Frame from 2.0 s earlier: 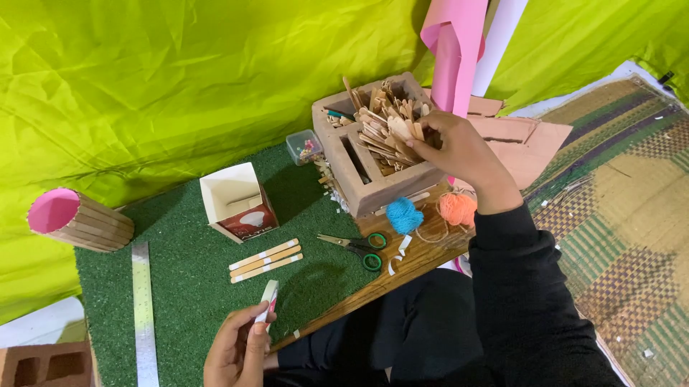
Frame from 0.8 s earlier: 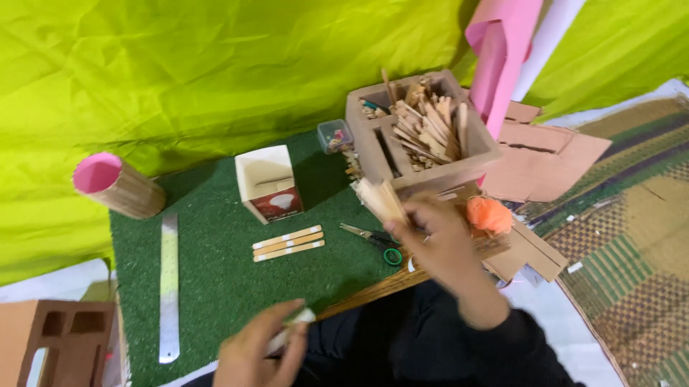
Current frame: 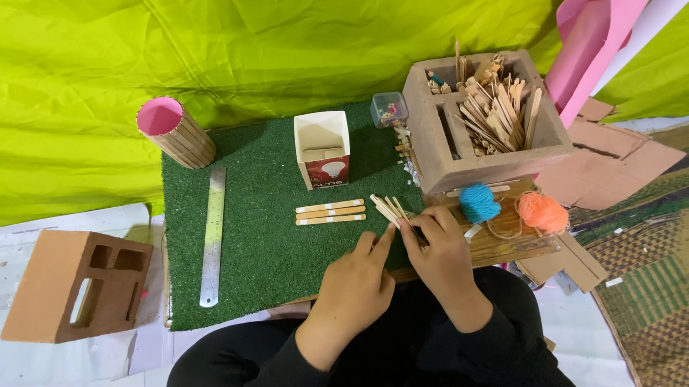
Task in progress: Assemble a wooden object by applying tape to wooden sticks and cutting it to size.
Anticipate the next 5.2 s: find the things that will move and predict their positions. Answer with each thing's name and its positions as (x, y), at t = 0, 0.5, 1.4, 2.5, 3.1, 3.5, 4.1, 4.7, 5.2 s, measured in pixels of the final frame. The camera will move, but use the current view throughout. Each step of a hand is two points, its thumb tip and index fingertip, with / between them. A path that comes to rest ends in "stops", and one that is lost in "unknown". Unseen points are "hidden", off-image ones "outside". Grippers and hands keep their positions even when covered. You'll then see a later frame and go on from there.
white tape roll: hidden hidden (333, 288) (252, 320) (254, 285) (268, 289) (265, 306) (241, 283) (248, 295)
green-handled scissors: (408, 221) (408, 221) (408, 221) (408, 221) (408, 221) (408, 221) (408, 221) (406, 223) (429, 214)
bunch of wooden sticks: (395, 214) (387, 216) (393, 230) (362, 230) stops
wooden popsicle stick: hidden hidden (451, 236) (320, 250) (301, 250) (294, 254) stops
wooden popsicle stick: hidden hidden hidden (402, 230) (402, 230) (402, 230) (402, 230) (402, 230) (412, 217)
left hand: (383, 274)/(392, 226) (394, 273)/(397, 225) (419, 273)/(394, 219) (256, 298)/(257, 294) (233, 289)/(234, 277) (269, 293)/(268, 283) (262, 290)/(262, 285) (240, 284)/(235, 261) (249, 289)/(253, 270)
right hand: (401, 222)/(408, 224) (405, 232)/(402, 223) (444, 241)/(432, 237) (327, 255)/(323, 250) (312, 260)/(298, 248) (277, 292)/(271, 274) (332, 257)/(321, 234) (415, 245)/(418, 218) (433, 232)/(435, 207)

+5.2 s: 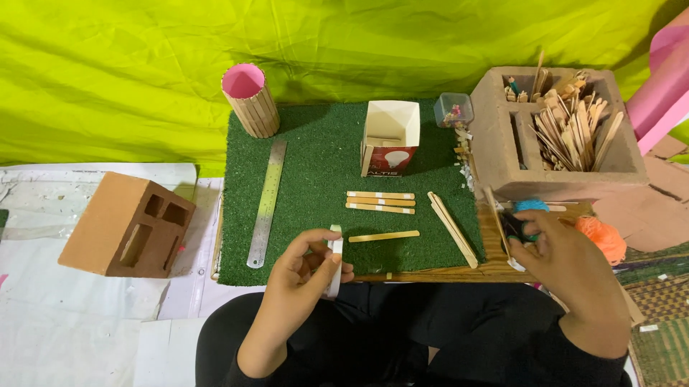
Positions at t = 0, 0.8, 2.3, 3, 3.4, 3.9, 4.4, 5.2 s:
white tape roll: (334, 263) (353, 283) (363, 280) (363, 281) (347, 272) (350, 274) (351, 274) (357, 285)
green-handled scissors: (510, 225) (409, 281) (406, 287) (402, 287) (439, 237) (457, 222) (462, 217) (453, 220)
bunch of wooden sticks: (453, 229) (453, 229) (453, 229) (453, 229) (453, 229) (453, 229) (453, 196) (472, 209)
left hand: (336, 258)/(341, 240) (355, 277)/(367, 263) (365, 287)/(375, 270) (366, 294)/(377, 269) (342, 277)/(351, 249) (345, 276)/(353, 249) (347, 277)/(355, 249) (351, 280)/(365, 244)
right hand: (513, 243)/(518, 219) (428, 304)/(409, 272) (422, 305)/(406, 284) (427, 314)/(407, 272) (445, 263)/(449, 229) (460, 244)/(464, 225) (473, 236)/(482, 219) (459, 240)/(462, 242)

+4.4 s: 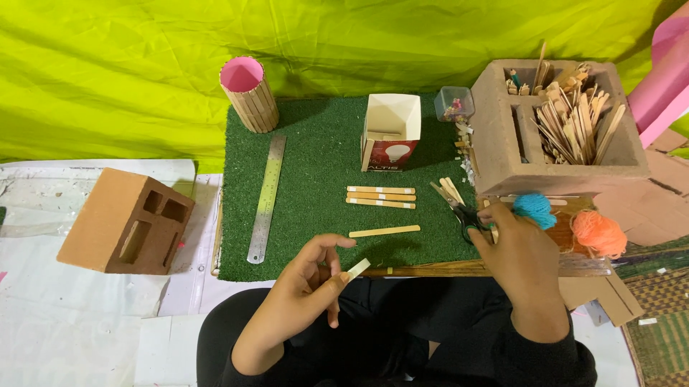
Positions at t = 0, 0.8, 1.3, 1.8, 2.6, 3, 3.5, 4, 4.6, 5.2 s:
white tape roll: (351, 273) (357, 284) (352, 299) (340, 276) hidden hidden (292, 296) (320, 287) (362, 274) (363, 270)
bunch of wooden sticks: (453, 193) (475, 205) stops
small white tape piece: hidden hidden (378, 245) (368, 233) (357, 232) stops
left hand: (346, 276)/(355, 247) (351, 279)/(364, 242) (355, 278)/(374, 246) (335, 275)/(343, 227) (342, 280)/(351, 232) (341, 280)/(351, 232) (351, 276)/(354, 231) (352, 274)/(355, 232) (351, 274)/(370, 246) (365, 261)/(371, 259)
right hand: (474, 234)/(483, 217) (460, 237)/(462, 239) (381, 253)/(377, 240) (375, 237)/(371, 243) (366, 236)/(363, 241) (363, 235)/(367, 243) (366, 236)/(362, 238) (371, 239)/(359, 231) (382, 230)/(370, 224) (461, 247)/(459, 224)

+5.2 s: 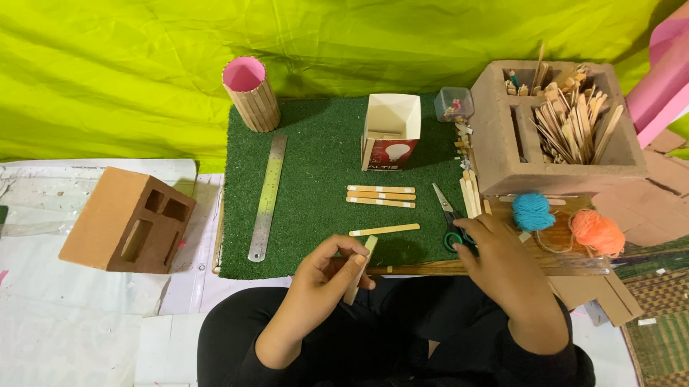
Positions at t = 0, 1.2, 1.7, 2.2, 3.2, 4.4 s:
white tape roll: (360, 270) (371, 261) (374, 256) (375, 256) (375, 259) (365, 277)
green-handled scissors: (452, 218) (420, 270) (414, 277) (416, 278) (419, 279) (418, 291)
left hand: (361, 260)/(367, 259) (371, 271)/(381, 254) (377, 276)/(388, 259) (377, 275)/(389, 259) (384, 285)/(394, 260) (382, 271)/(389, 274)
right hand: (458, 247)/(456, 225) (442, 292)/(418, 252) (438, 296)/(410, 266) (440, 296)/(410, 270) (439, 300)/(418, 258) (433, 318)/(407, 263)

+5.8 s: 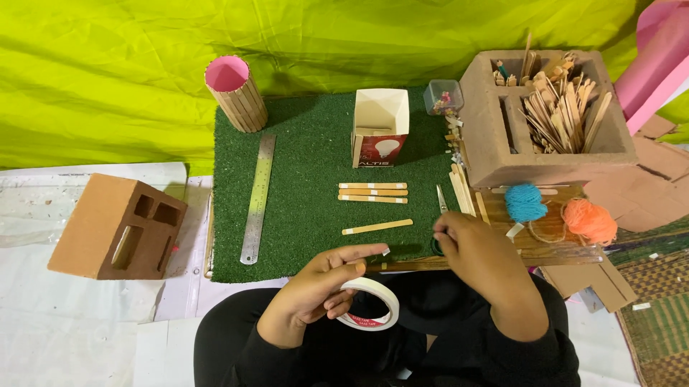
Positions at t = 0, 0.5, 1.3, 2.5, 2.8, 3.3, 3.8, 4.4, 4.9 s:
white tape roll: (365, 303) (362, 305) (359, 303) hidden hidden (301, 287) (300, 282) (327, 266) (353, 250)
small white tape piece: (385, 252) (384, 250) (380, 244) (368, 229) (367, 229) (369, 228) (371, 227) (376, 226) hidden
left hand: (366, 266)/(388, 249) (361, 267)/(385, 248) (357, 265)/(380, 242) (349, 270)/(361, 238) (351, 270)/(361, 235) (358, 263)/(363, 229) (359, 264)/(364, 232) (352, 264)/(359, 245) (343, 252)/(349, 239)
right hand: (443, 236)/(439, 240) (388, 255)/(385, 251) (383, 249)/(383, 246) (374, 225)/(378, 233) (375, 225)/(377, 234) (375, 227)/(376, 234) (374, 226)/(380, 223) (377, 219)/(387, 222) (381, 240)/(375, 229)

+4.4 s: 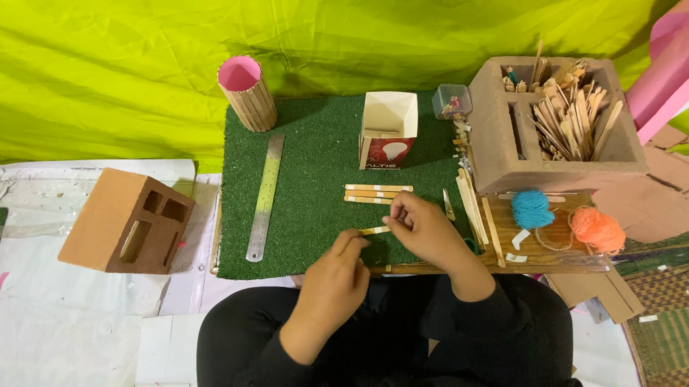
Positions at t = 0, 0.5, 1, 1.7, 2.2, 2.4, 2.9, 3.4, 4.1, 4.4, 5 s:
white tape roll: (335, 266) (362, 250) (354, 253) (381, 294) (380, 291) (374, 290) (370, 267) (370, 279) (367, 280) (366, 281) (368, 287)
green-handled scissors: (450, 215) (450, 215) (451, 222) (450, 220) (453, 221) (453, 221) (453, 221) (453, 221) (450, 231) (453, 235) (434, 279)
left hand: (360, 265)/(367, 246) (351, 252)/(358, 240) (350, 257)/(345, 247) (370, 300)/(367, 281) (370, 295)/(365, 283) (375, 301)/(365, 290) (384, 294)/(382, 273) (375, 280)/(370, 273) (371, 281)/(370, 262) (371, 283)/(370, 263) (377, 291)/(376, 268)
right hand: (385, 221)/(396, 224) (391, 241)/(385, 230) (434, 252)/(450, 231) (445, 238)/(442, 227) (393, 269)/(379, 258) (382, 276)/(373, 271) (379, 283)/(376, 274) (437, 241)/(435, 228) (451, 250)/(460, 230) (458, 258)/(457, 224) (450, 310)/(423, 273)

